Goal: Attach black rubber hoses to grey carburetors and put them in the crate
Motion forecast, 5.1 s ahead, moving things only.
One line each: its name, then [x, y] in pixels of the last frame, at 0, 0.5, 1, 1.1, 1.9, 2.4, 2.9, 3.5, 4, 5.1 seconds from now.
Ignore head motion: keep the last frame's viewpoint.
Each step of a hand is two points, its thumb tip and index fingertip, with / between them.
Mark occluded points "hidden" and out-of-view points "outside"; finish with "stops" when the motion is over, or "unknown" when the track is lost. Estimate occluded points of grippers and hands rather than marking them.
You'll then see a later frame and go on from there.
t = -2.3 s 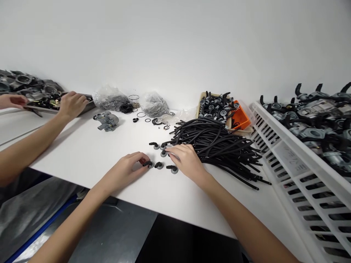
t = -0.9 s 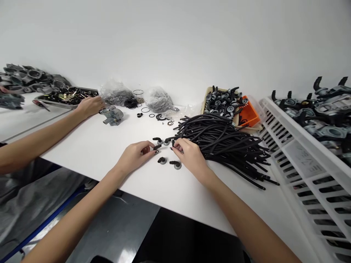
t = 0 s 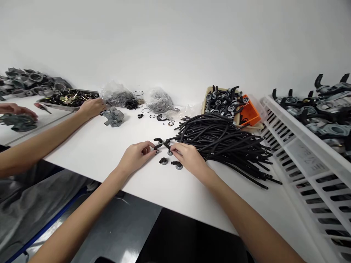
curved black hose with grey cap: [164, 161] [164, 161] [164, 161] [164, 161] [164, 161] [164, 161] [158, 159] stops
curved black hose with grey cap: [177, 164] [177, 164] [177, 164] [177, 164] [177, 164] [175, 163] [172, 159] [172, 160] [170, 157] [171, 155]
left hand: [157, 151]/[155, 149] [156, 149]/[154, 147] [157, 149]/[155, 147] [157, 149]/[155, 147] [157, 150]/[155, 147] [158, 166]/[160, 153] [157, 159]/[157, 158] [156, 162]/[156, 160] [155, 160]/[158, 156] [115, 121]/[112, 121]
right hand: [173, 152]/[169, 152] [174, 150]/[169, 151] [174, 150]/[170, 151] [174, 151]/[170, 151] [174, 151]/[171, 151] [175, 157]/[173, 155] [180, 158]/[175, 158] [177, 158]/[175, 158] [174, 157]/[171, 157] [177, 155]/[171, 151]

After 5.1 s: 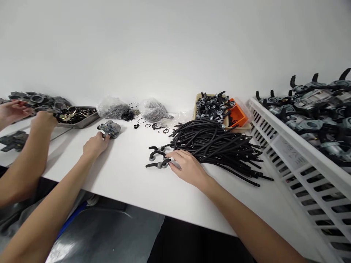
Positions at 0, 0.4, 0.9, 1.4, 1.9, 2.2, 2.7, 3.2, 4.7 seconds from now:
grey metal carburetor: [111, 129] [119, 141] [197, 203] [200, 190] [200, 190] [200, 190] [200, 188] stops
curved black hose with grey cap: [154, 165] [154, 165] [154, 165] [150, 183] [191, 202] [253, 207] [225, 169] [216, 177] [218, 180]
left hand: [112, 134]/[110, 134] [108, 133]/[106, 144] [198, 179]/[189, 190] [164, 179]/[156, 178] [184, 215]/[187, 217] [215, 215]/[210, 193] [201, 203]/[194, 169] [199, 205]/[194, 169] [201, 206]/[195, 170]
right hand: [171, 162]/[165, 158] [175, 161]/[168, 160] [190, 147]/[181, 152] [199, 141]/[190, 144] [201, 203]/[196, 173] [249, 208]/[243, 199] [220, 173]/[216, 165] [210, 180]/[206, 176] [214, 181]/[208, 178]

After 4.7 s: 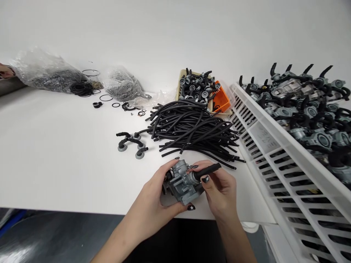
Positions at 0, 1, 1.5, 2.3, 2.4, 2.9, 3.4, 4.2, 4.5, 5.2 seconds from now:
grey metal carburetor: [183, 183] [182, 184] [184, 184] [181, 183] [181, 183] [180, 184] [181, 184] [180, 183] [180, 183] [191, 182]
curved black hose with grey cap: [205, 172] [205, 178] [202, 179] [196, 175] [196, 174] [199, 170] [202, 172] [201, 180] [200, 178] [226, 178]
right hand: [202, 174]/[195, 171] [191, 177]/[196, 173] [208, 187]/[201, 166] [193, 181]/[191, 173] [190, 182]/[191, 175] [190, 181]/[185, 175] [198, 180]/[191, 175] [186, 185]/[185, 174] [190, 184]/[188, 174] [213, 181]/[211, 174]

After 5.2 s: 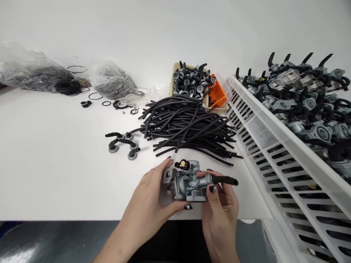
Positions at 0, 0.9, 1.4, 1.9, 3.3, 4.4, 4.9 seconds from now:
grey metal carburetor: [185, 183] [178, 186] [178, 190] [177, 193] [177, 191] stops
curved black hose with grey cap: [220, 180] [209, 172] stops
left hand: [177, 197]/[171, 159] [178, 200]/[170, 164] [179, 208]/[171, 160] [181, 212]/[175, 173] [179, 208]/[170, 171] stops
right hand: [208, 181]/[206, 174] [205, 179]/[198, 169] [201, 178]/[199, 174] [205, 180]/[196, 170] [204, 179]/[197, 170] [202, 178]/[198, 171] [203, 179]/[196, 169]

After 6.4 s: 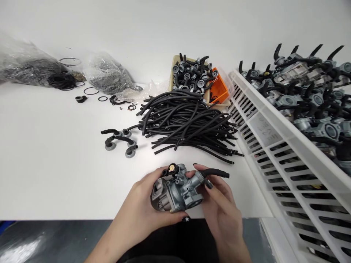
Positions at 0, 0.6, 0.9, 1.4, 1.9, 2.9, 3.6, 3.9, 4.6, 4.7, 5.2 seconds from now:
right hand: [207, 180]/[200, 170] [201, 180]/[198, 171] [200, 178]/[200, 173] [204, 178]/[197, 170] [200, 178]/[197, 172] [199, 176]/[198, 173] [201, 178]/[198, 172] [206, 177]/[199, 169] [201, 179]/[198, 174] stops

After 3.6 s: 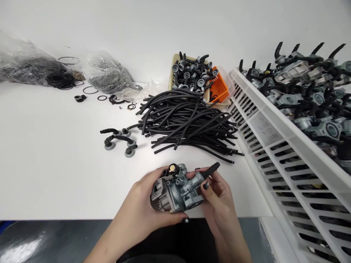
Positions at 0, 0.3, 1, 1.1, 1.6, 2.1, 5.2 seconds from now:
curved black hose with grey cap: [208, 172] [209, 172] [213, 174] [212, 174] [213, 175] [212, 173] [152, 147]
right hand: [201, 178]/[198, 172] [206, 177]/[200, 169] [201, 178]/[198, 174] [202, 178]/[198, 170] [202, 180]/[197, 173] [206, 178]/[198, 166] [140, 150]/[148, 144]

